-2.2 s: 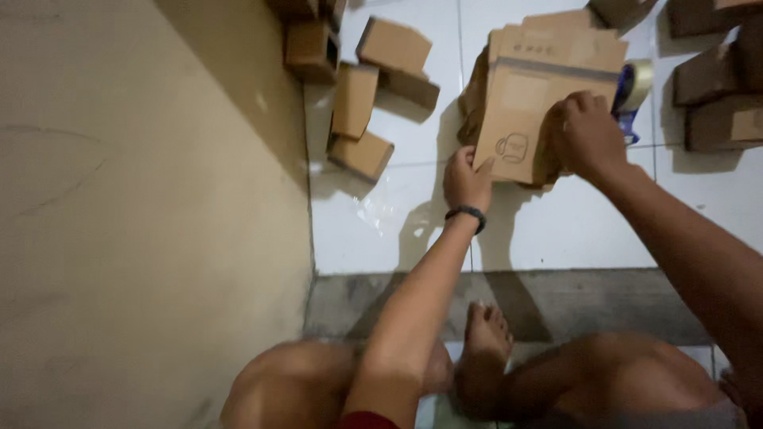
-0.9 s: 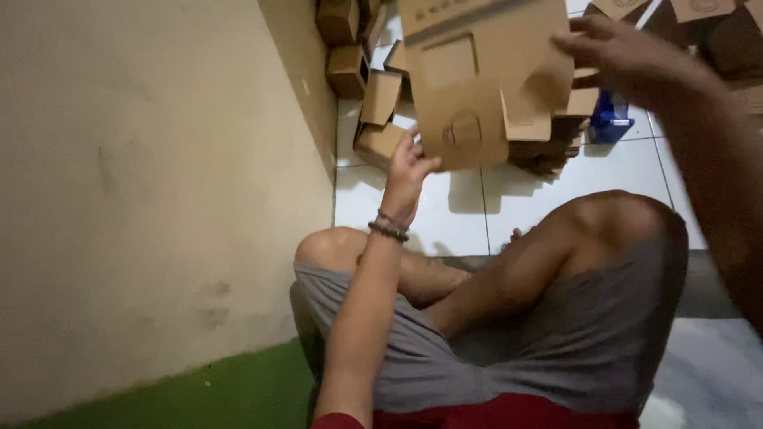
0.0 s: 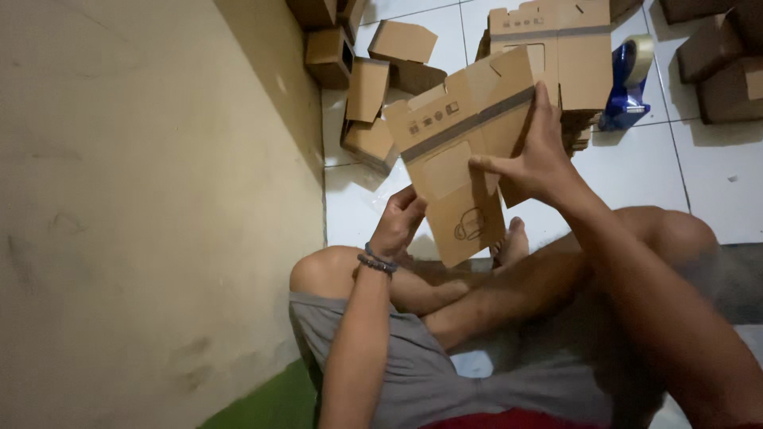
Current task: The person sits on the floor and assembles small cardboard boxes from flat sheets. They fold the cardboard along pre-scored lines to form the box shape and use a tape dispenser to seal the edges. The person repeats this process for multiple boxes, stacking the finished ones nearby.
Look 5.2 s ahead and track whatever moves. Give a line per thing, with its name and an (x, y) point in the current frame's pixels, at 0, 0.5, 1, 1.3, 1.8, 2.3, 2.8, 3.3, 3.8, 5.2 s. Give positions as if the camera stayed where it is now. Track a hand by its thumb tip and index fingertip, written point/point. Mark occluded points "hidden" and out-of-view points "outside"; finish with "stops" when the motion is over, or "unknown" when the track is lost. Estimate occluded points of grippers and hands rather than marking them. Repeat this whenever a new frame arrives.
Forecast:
brown cardboard mug box with window: (465, 149) (429, 150) (475, 173) (497, 153) (435, 159) (442, 172) (434, 186) (422, 184) (435, 211) (408, 158)
left hand: (425, 198)/(435, 179) (397, 193)/(417, 158) (457, 235)/(467, 176) (487, 197)/(468, 141) (416, 180)/(395, 173) (433, 183)/(374, 148) (391, 183)/(360, 142) (369, 166)/(375, 162) (390, 166)/(397, 175) (396, 163)/(394, 167)
right hand: (470, 160)/(547, 76) (456, 163)/(482, 84) (477, 193)/(514, 91) (504, 166)/(535, 73) (436, 129)/(447, 130) (448, 147)/(457, 134) (472, 136)/(469, 150) (443, 116)/(436, 143) (462, 150)/(443, 174) (426, 166)/(425, 158)

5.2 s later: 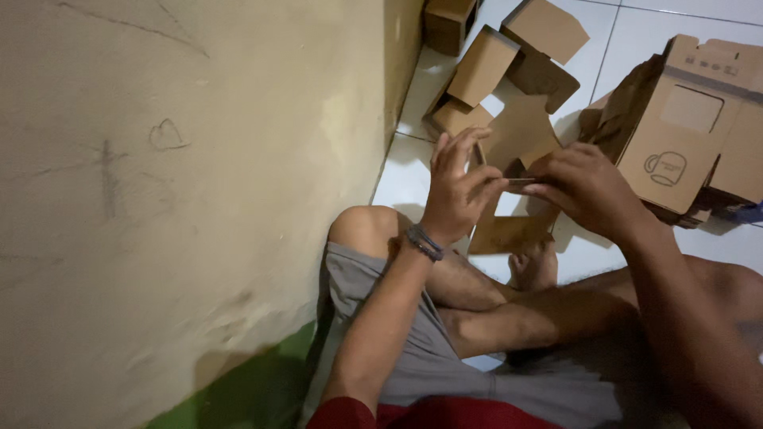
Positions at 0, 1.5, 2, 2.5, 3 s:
brown cardboard mug box with window: (515, 176) (502, 171) (505, 154) (471, 169) (506, 162)
left hand: (506, 179)/(498, 181) (506, 212)/(517, 192) (500, 188)/(504, 167) (453, 184)/(446, 161) (497, 205)/(491, 164)
right hand: (528, 191)/(528, 180) (519, 181)/(528, 180) (516, 181)/(534, 147) (487, 200)/(499, 166) (533, 172)/(549, 152)

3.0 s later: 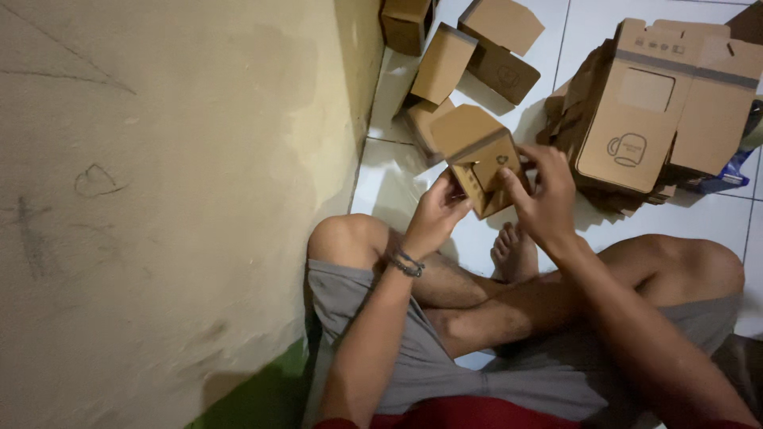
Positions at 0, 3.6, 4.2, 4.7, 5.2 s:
brown cardboard mug box with window: (477, 158) (438, 169) (436, 169) (406, 148) (410, 150)
blue tape dispenser with clear tape: (737, 157) (737, 157) (731, 195) (713, 157) (452, 179)
left hand: (474, 202)/(463, 161) (451, 175)/(447, 168) (449, 174)/(443, 175) (420, 161)/(408, 149) (428, 167)/(417, 149)
right hand: (504, 167)/(518, 145) (702, 172)/(720, 176) (717, 209)/(735, 228) (644, 220)/(702, 196) (465, 207)/(493, 192)

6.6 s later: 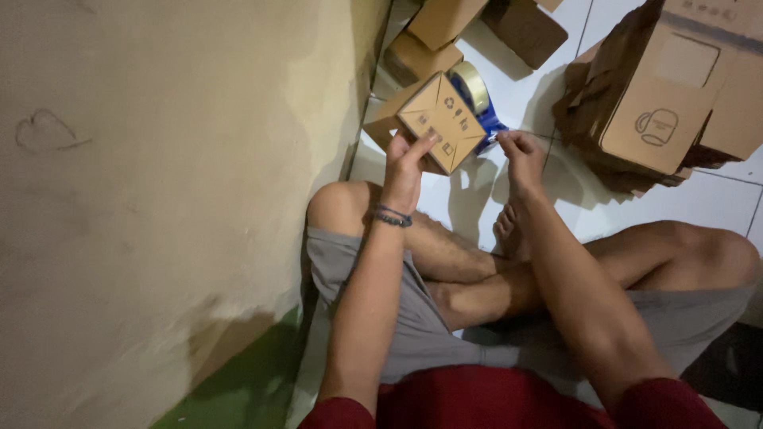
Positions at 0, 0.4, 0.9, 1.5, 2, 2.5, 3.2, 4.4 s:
brown cardboard mug box with window: (429, 122) (433, 126) (445, 129) (460, 135) (457, 135) (489, 158) (497, 174) (502, 161)
left hand: (442, 133)/(434, 117) (444, 132)/(436, 118) (459, 142)/(449, 122) (487, 155)/(480, 134) (483, 154)/(477, 146) (463, 206)/(489, 184) (465, 142)/(468, 145) (517, 192)/(491, 128)
right hand: (501, 135)/(501, 142) (504, 147)/(498, 149) (521, 144)/(521, 142) (500, 156)/(518, 132) (489, 176)/(519, 145) (525, 156)/(519, 148) (551, 156)/(568, 130) (522, 162)/(519, 137)

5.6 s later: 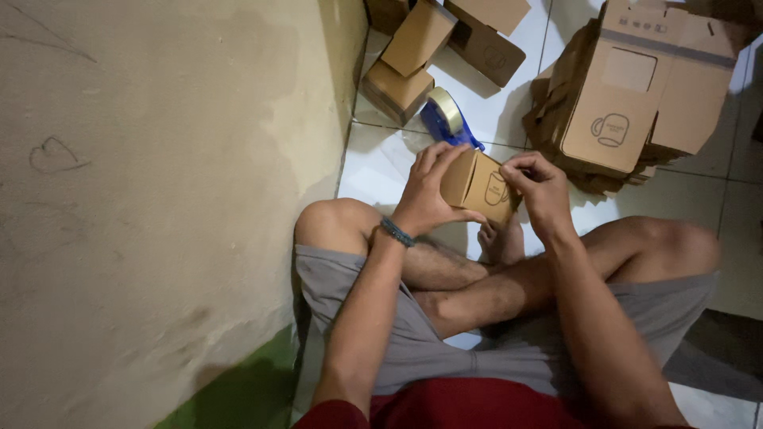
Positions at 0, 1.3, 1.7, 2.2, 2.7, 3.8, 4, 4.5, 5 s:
brown cardboard mug box with window: (479, 186) (480, 182) (463, 184) outside hidden hidden hidden hidden hidden
brown cardboard mug box with window: (646, 83) (646, 83) (646, 83) (646, 83) (665, 74) (621, 72) (441, 134) (492, 172) (487, 183)
left hand: (483, 223)/(468, 145) (480, 218)/(461, 140) (465, 174)/(441, 143) (417, 158)/(410, 145) (435, 165)/(436, 155) (457, 160)/(459, 144) (450, 159)/(444, 147) (475, 209)/(484, 188) (476, 198)/(474, 161)
right hand: (502, 172)/(505, 166) (514, 166)/(514, 158) (493, 186)/(498, 157) (623, 84)/(602, 85) (577, 126)/(639, 99) (571, 165)/(574, 147) (469, 224)/(464, 199) (505, 174)/(552, 125) (498, 192)/(532, 131)

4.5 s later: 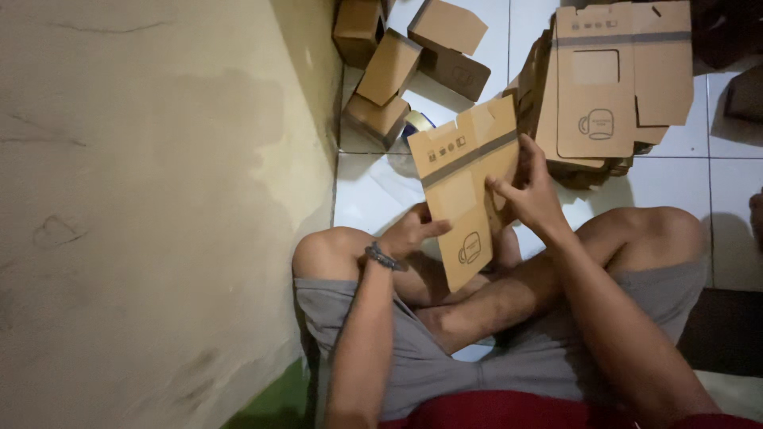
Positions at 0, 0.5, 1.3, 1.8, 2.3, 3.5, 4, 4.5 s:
brown cardboard mug box with window: (470, 185) (467, 196) (475, 182) (482, 179) (486, 198) (487, 236) (465, 187) (465, 179)
left hand: (458, 222)/(465, 200) (458, 211)/(452, 176) (446, 201)/(414, 153) (448, 197)/(413, 172) (455, 196)/(424, 149) (436, 177)/(440, 199) (459, 185)/(417, 148) (469, 210)/(424, 141)
right hand: (481, 184)/(519, 133) (476, 203)/(500, 141) (504, 175)/(508, 151) (526, 156)/(518, 182) (546, 155)/(520, 127) (522, 160)/(493, 172) (516, 156)/(529, 139) (488, 200)/(487, 194)

